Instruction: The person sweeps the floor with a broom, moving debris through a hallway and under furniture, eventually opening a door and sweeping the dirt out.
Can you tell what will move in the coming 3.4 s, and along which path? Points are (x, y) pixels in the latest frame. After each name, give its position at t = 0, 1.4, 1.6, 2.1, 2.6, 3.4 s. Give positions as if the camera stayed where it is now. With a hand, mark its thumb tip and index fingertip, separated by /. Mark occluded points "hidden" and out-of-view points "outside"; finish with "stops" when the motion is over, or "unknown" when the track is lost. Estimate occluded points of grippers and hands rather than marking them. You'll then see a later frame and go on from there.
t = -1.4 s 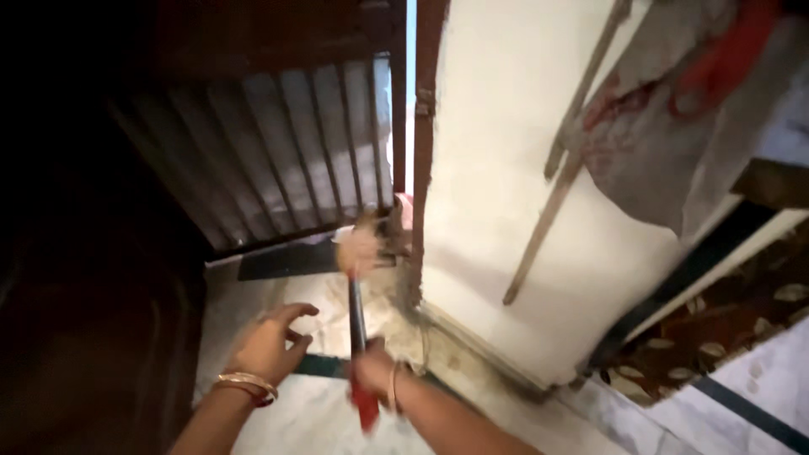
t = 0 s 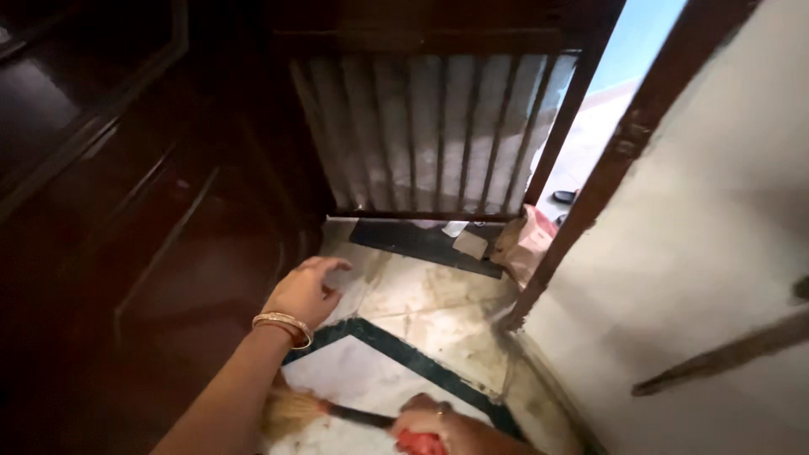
broom with red and black handle: (354, 416) (451, 257) (434, 252) (467, 241) (524, 269) (532, 271)
left hand: (339, 296)/(346, 272) (296, 241)/(305, 220) (354, 234)/(364, 213) (411, 207)/(421, 183) (408, 204)/(413, 176) (456, 220)/(467, 188)
right hand: outside/(408, 437) (425, 267)/(427, 269) (440, 278)/(441, 282) (443, 229)/(444, 230) (522, 239)/(516, 243) (550, 240)/(539, 243)

